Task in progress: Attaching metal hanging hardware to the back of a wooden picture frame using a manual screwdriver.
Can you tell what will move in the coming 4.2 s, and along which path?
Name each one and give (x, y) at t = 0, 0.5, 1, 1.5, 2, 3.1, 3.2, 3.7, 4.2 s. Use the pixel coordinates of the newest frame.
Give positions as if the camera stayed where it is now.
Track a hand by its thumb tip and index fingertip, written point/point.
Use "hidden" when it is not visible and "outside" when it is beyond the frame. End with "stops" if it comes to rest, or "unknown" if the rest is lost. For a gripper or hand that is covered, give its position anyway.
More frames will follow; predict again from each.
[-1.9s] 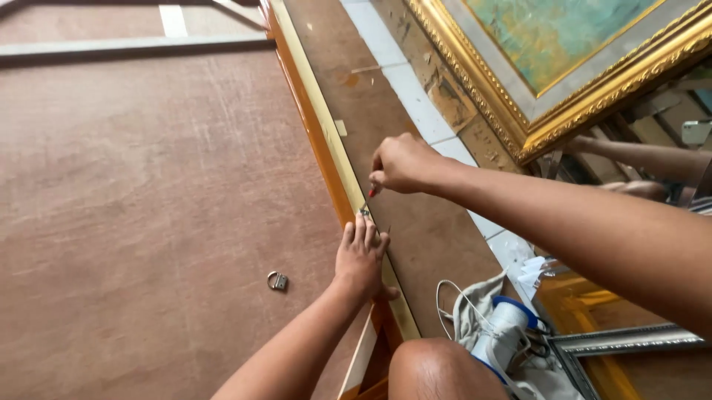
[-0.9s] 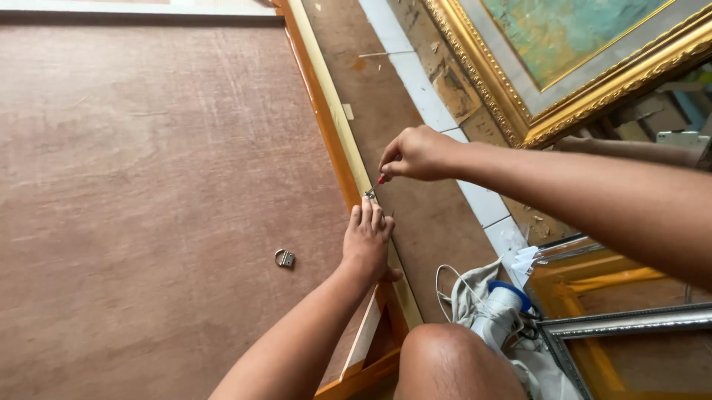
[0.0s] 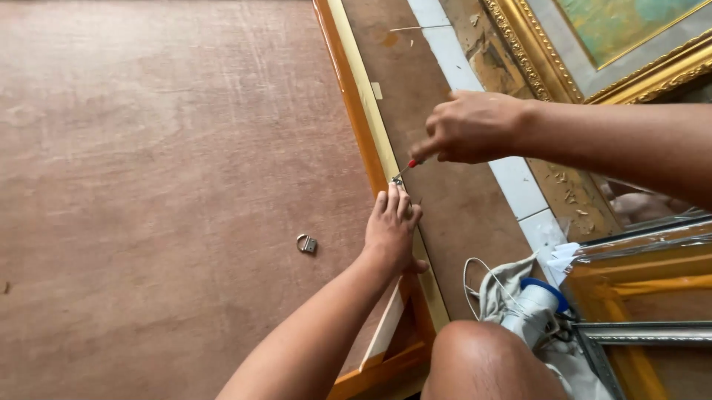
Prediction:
red-collared screwdriver: (418, 160) (426, 162) (424, 162) (416, 160) (472, 209) outside outside outside outside
white cloth bag of hardware: (565, 367) (565, 367) (565, 367) (565, 367) (565, 367) (565, 367) outside outside outside
left hand: (427, 272)/(410, 212) (426, 275)/(409, 214) (428, 276)/(414, 216) (429, 273)/(417, 215) (331, 249)/(326, 220) (487, 376)/(490, 391) (496, 395)/outside outside outside
right hand: (444, 157)/(420, 160) (444, 167)/(423, 151) (429, 158)/(428, 149) (416, 155)/(405, 155) (484, 219)/(466, 224) outside outside outside outside

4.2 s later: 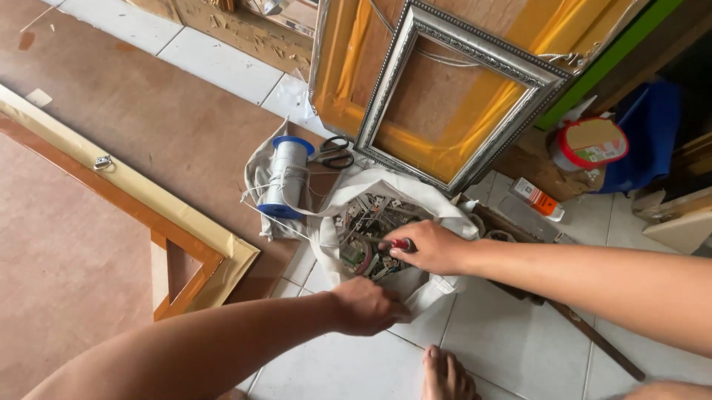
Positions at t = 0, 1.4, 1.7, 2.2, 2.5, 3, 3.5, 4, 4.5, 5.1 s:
red-collared screwdriver: (403, 244) (410, 247) (402, 258) (411, 221) (412, 232) (410, 253) (409, 256) (398, 252) (392, 251) (391, 246)
left hand: (402, 316)/(404, 313) (391, 295)/(405, 284) (383, 286)/(387, 276) (378, 280)/(376, 271) (377, 271)/(381, 264) (379, 298)/(391, 291) (381, 288)/(391, 278) (390, 303)/(387, 297) (380, 276)/(377, 268) (367, 273)/(372, 261)
right hand: (392, 254)/(384, 245) (414, 265)/(416, 257) (414, 272)/(423, 265) (401, 244)/(413, 241) (401, 253)/(404, 241) (407, 271)/(421, 267) (410, 272)/(424, 268) (407, 268)/(410, 268) (397, 267)/(410, 264) (398, 263)/(410, 261)

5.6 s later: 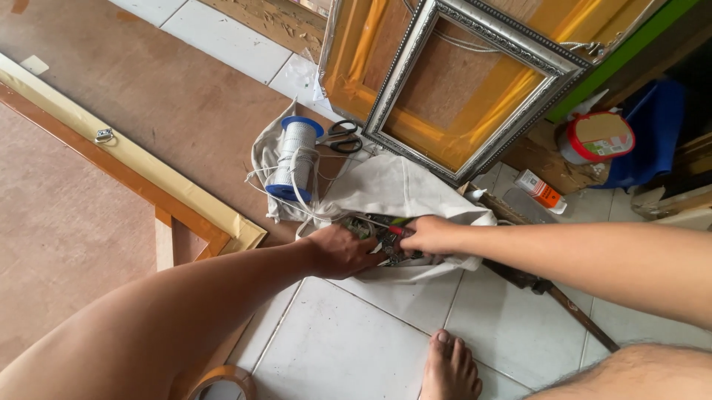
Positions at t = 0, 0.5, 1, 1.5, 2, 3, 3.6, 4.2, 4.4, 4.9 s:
red-collared screwdriver: (398, 231) (406, 241) (409, 240) (411, 244) (408, 244) (392, 178) (97, 153) outside outside outside
white cloth bag of hardware: (400, 223) (400, 224) (402, 222) (402, 222) (402, 222) (343, 243) stops
left hand: (369, 263)/(383, 256) (377, 261)/(391, 257) (378, 260)/(389, 257) (380, 261)/(388, 260) (380, 261)/(387, 259) (375, 214)/(367, 225) (132, 223)/(112, 238) outside outside (10, 307)/(14, 309)
right hand: (404, 250)/(409, 253) (416, 253)/(420, 254) (420, 249)/(417, 248) (424, 251)/(420, 248) (414, 253)/(421, 252) (399, 202)/(404, 197) (110, 181)/(136, 175) outside outside outside

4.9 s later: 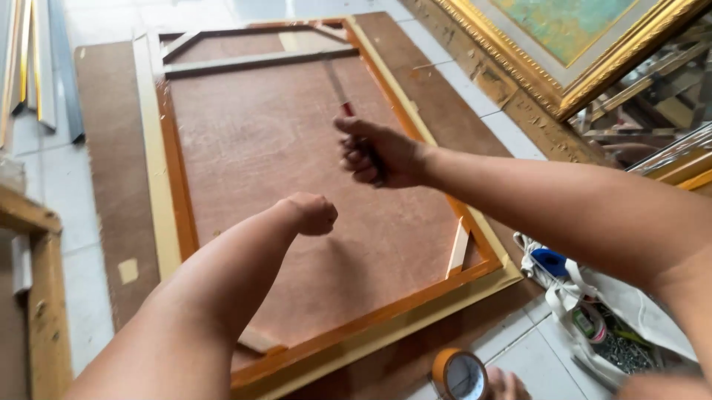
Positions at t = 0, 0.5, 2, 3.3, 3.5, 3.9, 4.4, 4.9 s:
red-collared screwdriver: (350, 116) (429, 155) (345, 163) (303, 196) (310, 190) (437, 155) (472, 155) (366, 187)
metal D-ring hanger: hidden hidden hidden hidden hidden hidden (356, 197) (290, 221)
left hand: (326, 222)/(320, 224) (225, 214)/(194, 196) (278, 238)/(240, 259) (283, 217)/(274, 211) (286, 217)/(278, 212) (347, 207)/(341, 199) (361, 202)/(355, 194) (292, 226)/(286, 214)
right hand: (339, 121)/(348, 143) (417, 164)/(417, 168) (345, 173)/(348, 171) (305, 210)/(301, 205) (311, 203)/(309, 198) (429, 169)/(431, 167) (469, 168)/(476, 169) (372, 202)/(372, 201)

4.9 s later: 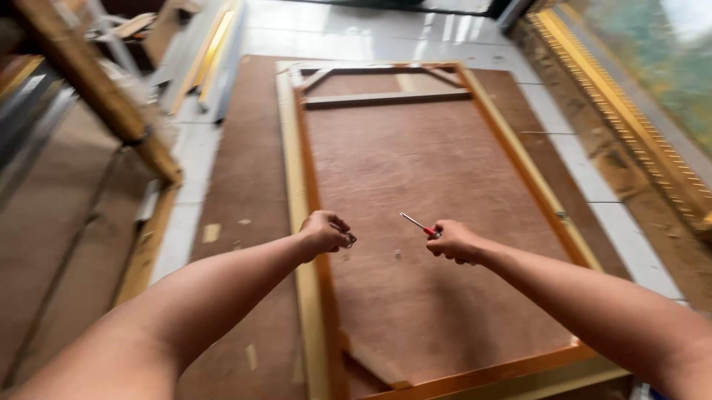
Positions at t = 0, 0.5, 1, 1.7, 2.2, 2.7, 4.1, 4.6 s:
red-collared screwdriver: (429, 232) (310, 227) (306, 230) (316, 231) (310, 230) (309, 229) (338, 227) (327, 219)
metal D-ring hanger: (349, 239) (296, 253) (296, 266) (301, 280) (304, 253) (303, 250) hidden hidden
left hand: (349, 244)/(348, 232) (298, 259)/(291, 252) (295, 267)/(294, 252) (300, 281)/(305, 275) (303, 253)/(299, 250) (304, 250)/(301, 246) (300, 229)/(311, 212) (295, 257)/(313, 236)
right hand: (431, 249)/(432, 248) (308, 250)/(307, 246) (304, 251)/(302, 247) (315, 249)/(315, 247) (308, 250)/(306, 246) (307, 248)/(304, 245) (330, 239)/(334, 239) (322, 235)/(322, 230)

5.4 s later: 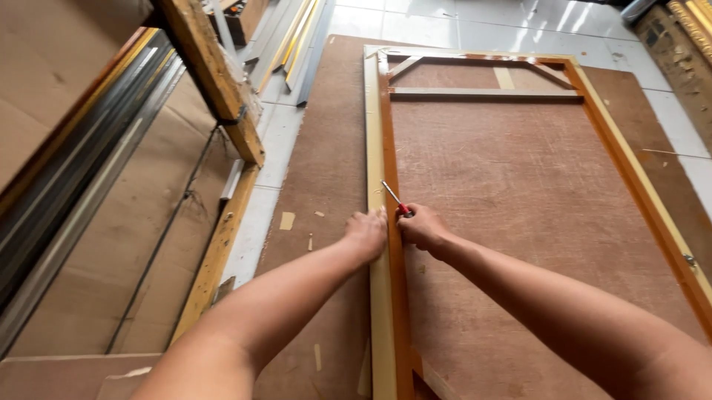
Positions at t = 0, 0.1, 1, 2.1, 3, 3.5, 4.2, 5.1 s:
red-collared screwdriver: (404, 209) (407, 212) (405, 208) (388, 229) (379, 237) (479, 247) (371, 226) (370, 230)
metal D-ring hanger: hidden hidden hidden (361, 247) (363, 249) (439, 252) (358, 244) (361, 250)
left hand: (379, 222)/(381, 212) (382, 236)/(380, 230) (371, 198)/(372, 196) (358, 248)/(355, 241) (361, 247)/(358, 240) (435, 249)/(432, 240) (354, 247)/(353, 240) (356, 249)/(356, 247)
right hand: (399, 223)/(394, 216) (401, 227)/(397, 215) (397, 225)/(397, 216) (397, 231)/(389, 224) (376, 239)/(377, 228) (485, 249)/(485, 238) (381, 222)/(364, 223) (361, 207)/(383, 216)

